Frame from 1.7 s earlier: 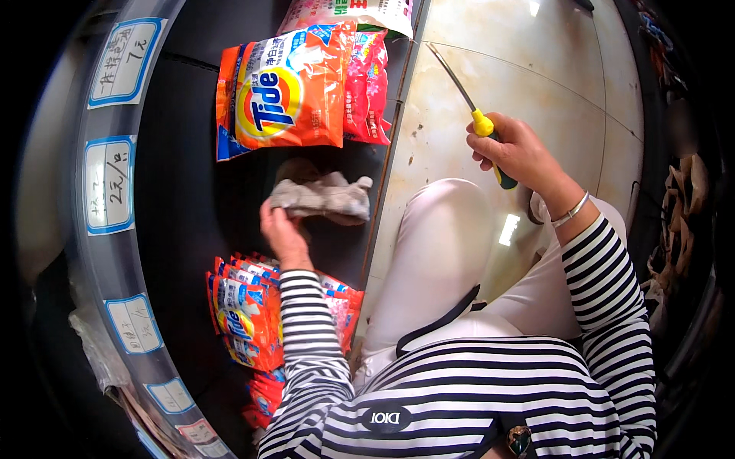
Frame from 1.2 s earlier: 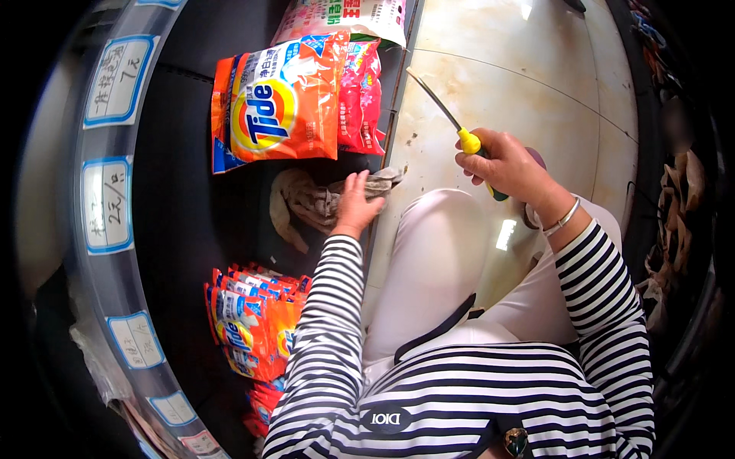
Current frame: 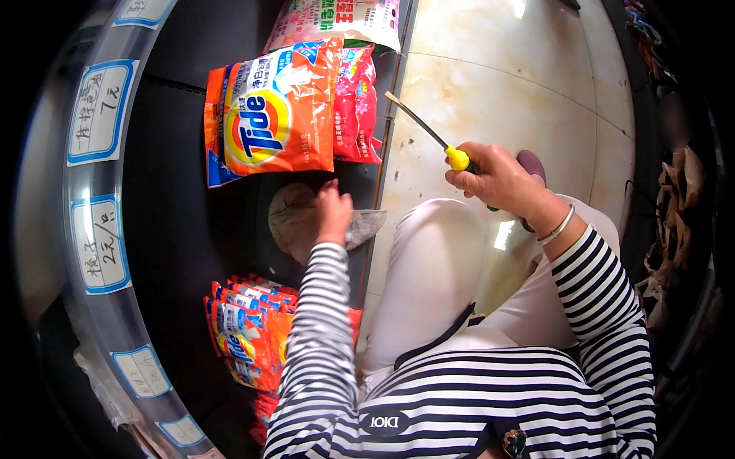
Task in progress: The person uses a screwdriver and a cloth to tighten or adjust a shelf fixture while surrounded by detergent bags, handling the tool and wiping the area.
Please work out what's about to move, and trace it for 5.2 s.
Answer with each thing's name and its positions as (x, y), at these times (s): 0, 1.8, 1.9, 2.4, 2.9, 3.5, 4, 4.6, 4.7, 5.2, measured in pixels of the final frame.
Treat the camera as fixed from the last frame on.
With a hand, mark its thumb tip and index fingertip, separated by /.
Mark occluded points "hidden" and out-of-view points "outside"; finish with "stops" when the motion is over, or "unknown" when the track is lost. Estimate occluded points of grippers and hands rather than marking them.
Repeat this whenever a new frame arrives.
yellow-handled screwdriver: (454, 155) (360, 238) (336, 231) (361, 235) (360, 255) (353, 306) (353, 324) (359, 323) (356, 322) (355, 317)
gray-beige cloth: (316, 223) (302, 271) (302, 271) (320, 234) (323, 239) (316, 248) (317, 252) (317, 252) (314, 254) (315, 257)
left hand: (346, 196)/(336, 184) (365, 288)/(352, 259) (331, 273)/(329, 258) (360, 245)/(354, 236) (358, 266)/(357, 258) (351, 321)/(349, 309) (355, 340)/(349, 328) (361, 337)/(356, 329) (357, 335)/(351, 325) (356, 329)/(350, 319)
right hand: (449, 177)/(462, 174) (369, 260)/(369, 241) (428, 212)/(426, 186) (493, 183)/(491, 178) (494, 198)/(494, 191) (490, 213)/(490, 202) (483, 222)/(481, 212) (480, 214)/(477, 205) stops

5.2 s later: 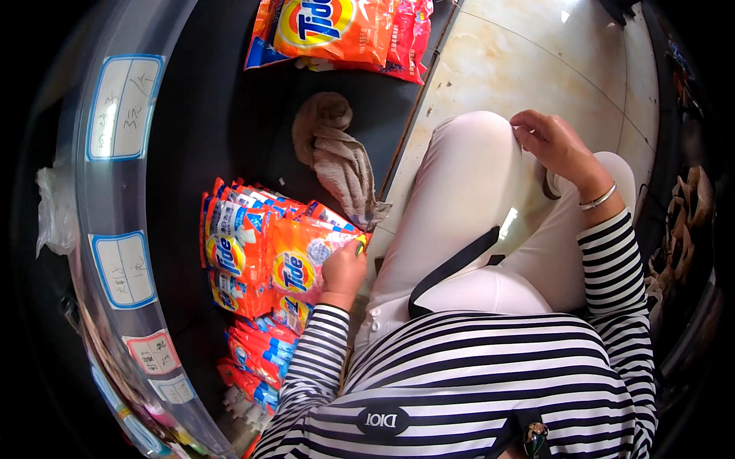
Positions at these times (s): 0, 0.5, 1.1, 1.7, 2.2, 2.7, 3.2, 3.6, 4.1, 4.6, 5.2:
yellow-handled screwdriver: (362, 241) (356, 237) (362, 217) (364, 210) (368, 239) (362, 249) (360, 231) (359, 191) (366, 185) (376, 175) (383, 192)
gray-beige cloth: (338, 158) (336, 156) (346, 148) (343, 148) (342, 152) (339, 156) (346, 151) (347, 143) (353, 137) (343, 140) (344, 146)
left hand: (362, 254)/(356, 243) (358, 249)/(350, 233) (364, 230)/(361, 210) (360, 219)/(365, 205) (361, 258)/(362, 243) (366, 260)/(361, 243) (358, 244)/(360, 235) (359, 202)/(362, 188) (367, 195)/(366, 176) (378, 188)/(372, 168) (379, 203)/(380, 185)
right hand: (519, 131)/(516, 126) (518, 133)/(513, 126) (527, 144)/(523, 135) (535, 154)/(529, 145) (529, 155)/(524, 146) (520, 156)/(514, 149) (523, 158)/(513, 150) (517, 156)/(509, 148) (525, 159)/(521, 151) (532, 161)/(526, 152) (531, 162)/(523, 153)

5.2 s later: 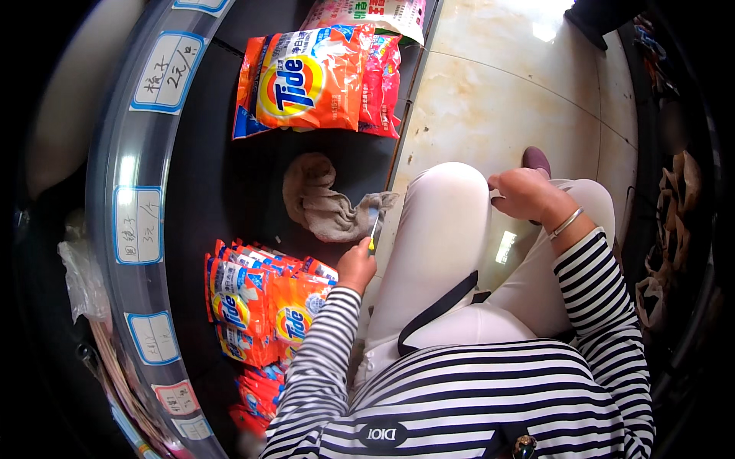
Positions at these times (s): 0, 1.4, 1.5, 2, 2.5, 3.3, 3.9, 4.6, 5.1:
yellow-handled screwdriver: (372, 243) (395, 150) (394, 154) (392, 169) (391, 158) (360, 249) (362, 281) (404, 170) (336, 240)
gray-beige cloth: (331, 205) (341, 185) (339, 182) (340, 182) (339, 174) (345, 186) (346, 199) (352, 171) (344, 167)
left hand: (370, 254)/(369, 237) (399, 157)/(393, 171) (394, 162)/(388, 174) (398, 174)/(390, 186) (397, 161)/(391, 175) (365, 256)/(357, 272) (367, 285)/(357, 300) (401, 179)/(393, 193) (337, 246)/(340, 262)
right hand: (503, 201)/(495, 193) (499, 204)/(497, 199) (500, 205)/(499, 198) (502, 210)/(505, 211) (500, 209)/(503, 206) (499, 200)/(497, 193) (503, 201)/(498, 193) (497, 202)/(495, 197) (505, 197)/(503, 193)

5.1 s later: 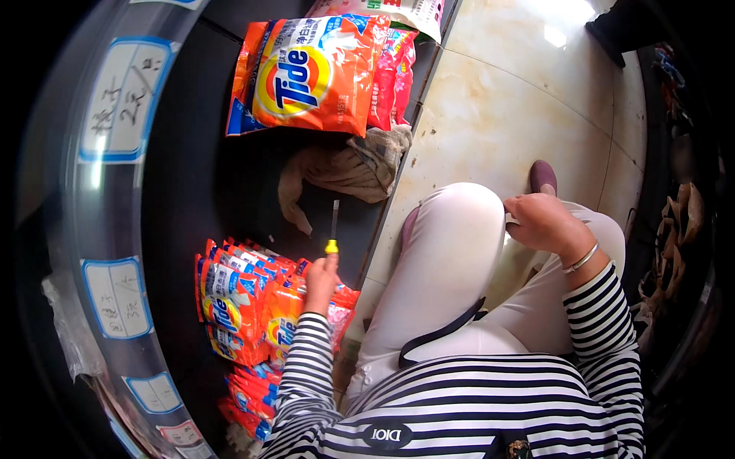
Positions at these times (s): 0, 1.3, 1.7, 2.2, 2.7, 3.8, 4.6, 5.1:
yellow-handled screwdriver: (332, 246) (343, 208) (553, 133) (548, 133) (525, 132) (520, 137) (528, 145) (535, 150)
gray-beige cloth: (345, 169) (303, 212) (300, 226) (300, 226) hidden (367, 181) (318, 165) (369, 224)
large orange Tide bag: (311, 77) (311, 77) (311, 77) (311, 77) (325, 60) (330, 55) stops
left hand: (333, 252)/(335, 268) (347, 220)/(339, 222) (532, 169)/(533, 145) (274, 118)/(285, 124) (277, 68)/(283, 79) (394, 186)/(382, 167) (334, 164)/(309, 150) (370, 254)/(353, 228)
right hand: (515, 223)/(512, 217) (506, 210)/(503, 199) (543, 132)/(531, 130) (543, 131)/(531, 128) (520, 133)/(510, 130) (517, 130)/(506, 130) (528, 147)/(514, 147) (530, 150)/(517, 149)

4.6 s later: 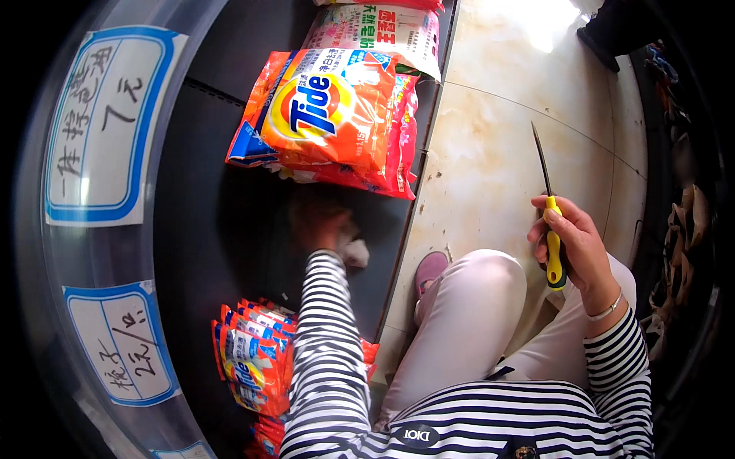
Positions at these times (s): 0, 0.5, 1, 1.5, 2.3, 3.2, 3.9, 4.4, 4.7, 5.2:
yellow-handled screwdriver: (551, 204) (558, 208) (592, 189) (635, 184) (655, 148) (637, 151) (604, 160) (596, 152) (590, 136) (590, 138)
gray-beige cloth: (339, 235) (392, 282) (537, 208) hidden (601, 194) (597, 195) (579, 199) (568, 152) (559, 164) (546, 150)
large orange Tide bag: (328, 110) (328, 110) (328, 110) (328, 110) (328, 110) (328, 110) (347, 92) (356, 91) (350, 96) (287, 286)
left hand: (349, 213)/(322, 199) (390, 302)/(373, 279) (483, 173)/(469, 157) (604, 101)/(629, 130) (595, 158)/(587, 161) (530, 113)/(524, 117) (340, 91)/(297, 112) (342, 106)/(325, 111) (309, 90)/(284, 98) (267, 301)/(249, 288)
right hand: (552, 209)/(537, 205) (554, 211)/(540, 206) (582, 195)/(574, 181) (623, 187)/(622, 157) (641, 139)/(628, 124) (628, 142)/(620, 133) (578, 156)/(574, 152) (571, 152)/(567, 143) (562, 136)/(557, 132) (561, 130)/(557, 130)

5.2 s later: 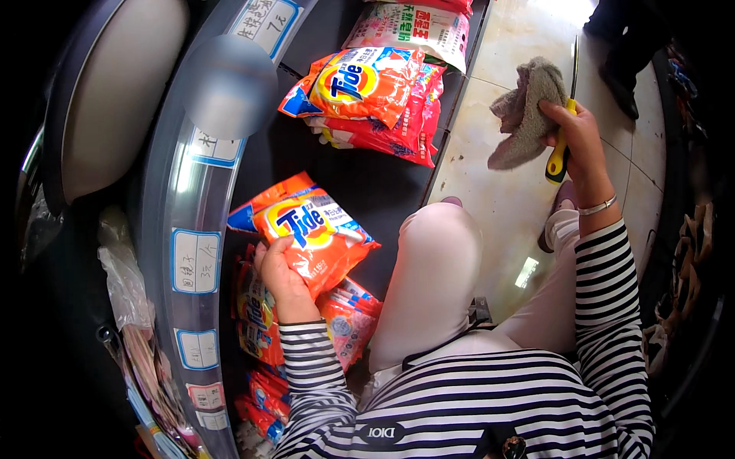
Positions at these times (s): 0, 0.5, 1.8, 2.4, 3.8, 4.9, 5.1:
yellow-handled screwdriver: (571, 109) (571, 112) (561, 119) (557, 119) (546, 117) stops
gray-beige cloth: (527, 115) (529, 123) (519, 130) (516, 125) (508, 129) stops
large orange Tide bag: (308, 232) (331, 228) (342, 214) (343, 218) hidden hidden hidden
large orange Tide bag: (356, 87) (356, 87) (356, 87) (356, 87) (336, 229) (336, 217) (335, 217)
left hand: (288, 234)/(275, 225) (332, 250)/(312, 245) (358, 204)/(333, 197) (372, 210)/(354, 196) (320, 259)/(319, 258) (382, 227)/(355, 199) (382, 205)/(359, 190)
right hand: (543, 101)/(542, 103) (545, 106)/(545, 107) (539, 123)/(533, 116) (532, 123)/(529, 117) (521, 121)/(520, 118) stops

